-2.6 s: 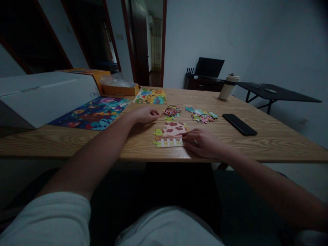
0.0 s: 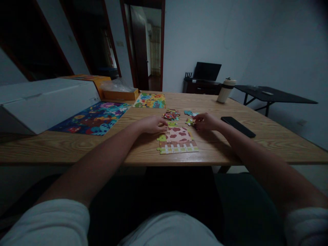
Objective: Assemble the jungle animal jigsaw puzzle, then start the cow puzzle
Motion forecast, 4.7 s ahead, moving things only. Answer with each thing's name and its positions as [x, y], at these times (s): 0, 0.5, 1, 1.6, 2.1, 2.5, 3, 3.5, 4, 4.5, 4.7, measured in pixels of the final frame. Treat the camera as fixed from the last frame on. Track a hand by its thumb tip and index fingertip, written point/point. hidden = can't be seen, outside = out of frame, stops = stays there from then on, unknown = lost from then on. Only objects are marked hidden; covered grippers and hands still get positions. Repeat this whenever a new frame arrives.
green edge puzzle piece: [191, 122] [187, 122] [180, 126] [180, 126] [189, 126] stops
blue cloud puzzle piece: hidden hidden hidden hidden hidden hidden hidden [188, 116] [182, 121] [183, 123] [186, 123]
left hand: [167, 130]/[169, 129] [168, 131]/[169, 131] [168, 130]/[169, 130] [168, 131]/[169, 131] [169, 134]/[171, 132] [172, 135]/[175, 132] [168, 120]/[168, 117] [175, 129]/[175, 127] [175, 130]/[175, 129] [177, 131]/[177, 131] [178, 132]/[178, 129]
right hand: [196, 123]/[192, 121] [188, 123]/[188, 117] [179, 126]/[181, 125] [179, 126]/[183, 126] [191, 125]/[189, 122] [195, 125]/[194, 124] [204, 118]/[204, 115] [189, 119]/[189, 115] [185, 121]/[182, 121] [186, 122]/[183, 123] [194, 119]/[189, 117]

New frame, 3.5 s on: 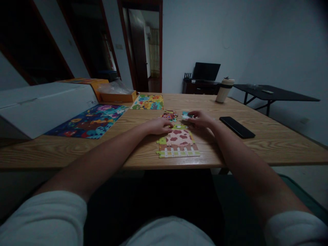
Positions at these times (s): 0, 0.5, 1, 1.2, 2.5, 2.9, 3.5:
blue cloud puzzle piece: [186, 118] [180, 123] [181, 124] [184, 124] stops
left hand: [172, 130]/[173, 129] [172, 132]/[173, 131] [174, 133]/[175, 132] [175, 134]/[176, 131] [164, 124]/[164, 123] [163, 124]/[163, 122] [169, 122]/[168, 114]
right hand: [187, 120]/[188, 116] [184, 123]/[181, 123] [185, 124]/[181, 124] [192, 120]/[187, 119] [198, 123]/[201, 122] [208, 120]/[209, 116] [203, 120]/[205, 116]

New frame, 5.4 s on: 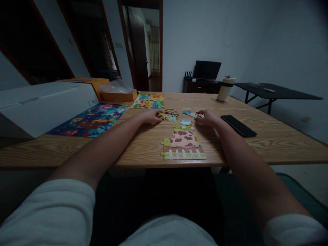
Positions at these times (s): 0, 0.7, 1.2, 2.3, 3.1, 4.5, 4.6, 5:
green and orange puzzle piece: hidden [158, 126] [159, 143] [154, 148] [158, 119] hidden hidden hidden
red and blue puzzle piece: hidden hidden hidden hidden hidden [186, 108] [179, 111] [174, 119]
right hand: [196, 119]/[197, 115] [196, 119]/[197, 116] [195, 120]/[197, 117] [195, 120]/[196, 117] [207, 110]/[205, 107] [186, 105]/[186, 111] [182, 107]/[183, 113] [172, 112]/[172, 120]

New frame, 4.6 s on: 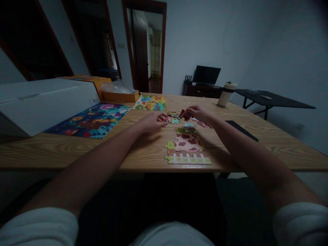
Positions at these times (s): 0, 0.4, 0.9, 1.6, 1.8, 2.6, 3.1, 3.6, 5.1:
red and blue puzzle piece: [182, 114] [179, 122] [159, 116] [152, 126] [152, 129] stops
left hand: [167, 124]/[168, 119] [176, 125]/[178, 117] [158, 116]/[157, 113] [150, 123]/[151, 124] [150, 126]/[151, 126] [151, 127]/[152, 126] [148, 122]/[149, 117] [156, 121]/[156, 117] [157, 128]/[157, 121]
right hand: [185, 110]/[186, 117] [177, 115]/[176, 123] [197, 111]/[196, 111] [208, 117]/[208, 115] [206, 124]/[206, 119] [212, 119]/[212, 115] [200, 121]/[203, 121] [197, 122]/[198, 122] [173, 135]/[171, 130]

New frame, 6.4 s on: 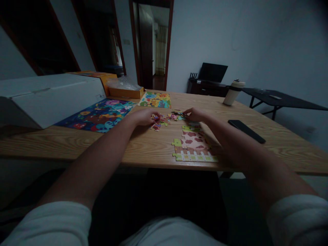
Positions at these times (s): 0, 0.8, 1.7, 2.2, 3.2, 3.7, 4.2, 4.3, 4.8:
light blue puzzle piece: [180, 118] [181, 119] [185, 115] [186, 123] [192, 124] [193, 126] [188, 125] stops
blue and green puzzle piece: hidden hidden hidden hidden hidden [200, 116] [200, 115] [198, 115] [192, 115]
left hand: [157, 123]/[161, 121] [155, 122]/[163, 120] [161, 123]/[165, 123] [181, 123]/[183, 121] [186, 124]/[187, 124] [188, 128]/[188, 128] [157, 118]/[157, 116] [156, 118]/[156, 116] [155, 119]/[157, 116]
right hand: [187, 118]/[182, 115] [181, 121]/[179, 116] [188, 115]/[187, 112] [188, 119]/[188, 120] [194, 118]/[193, 118] [219, 102]/[216, 101] [196, 120]/[194, 116] [196, 119]/[194, 116] [192, 114]/[189, 110]

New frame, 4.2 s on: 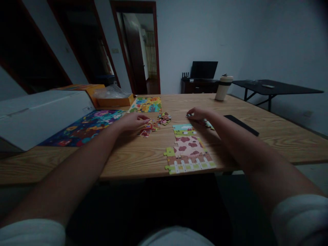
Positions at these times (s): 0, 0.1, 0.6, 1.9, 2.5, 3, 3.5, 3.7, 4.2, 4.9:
blue and green puzzle piece: [190, 115] [189, 115] [181, 116] [169, 131] [159, 133] [144, 131] hidden hidden hidden hidden
pale blue-green puzzle piece: hidden hidden hidden hidden [208, 122] [209, 123] [200, 119] [176, 125] [170, 129] [170, 127]
left hand: [147, 123]/[147, 121] [146, 123]/[146, 121] [145, 125]/[147, 122] [169, 139]/[171, 132] [160, 137]/[161, 133] [144, 135]/[149, 129] [152, 127]/[157, 122] [160, 126]/[165, 118] [166, 132]/[166, 131] [165, 130]/[165, 131]
right hand: [188, 120]/[187, 117] [189, 120]/[186, 116] [183, 115]/[181, 111] [205, 116]/[205, 113] [210, 128]/[215, 126] [213, 128]/[211, 123] [205, 125]/[204, 124] [184, 130]/[180, 126] [187, 116]/[187, 116] [180, 131]/[174, 129]

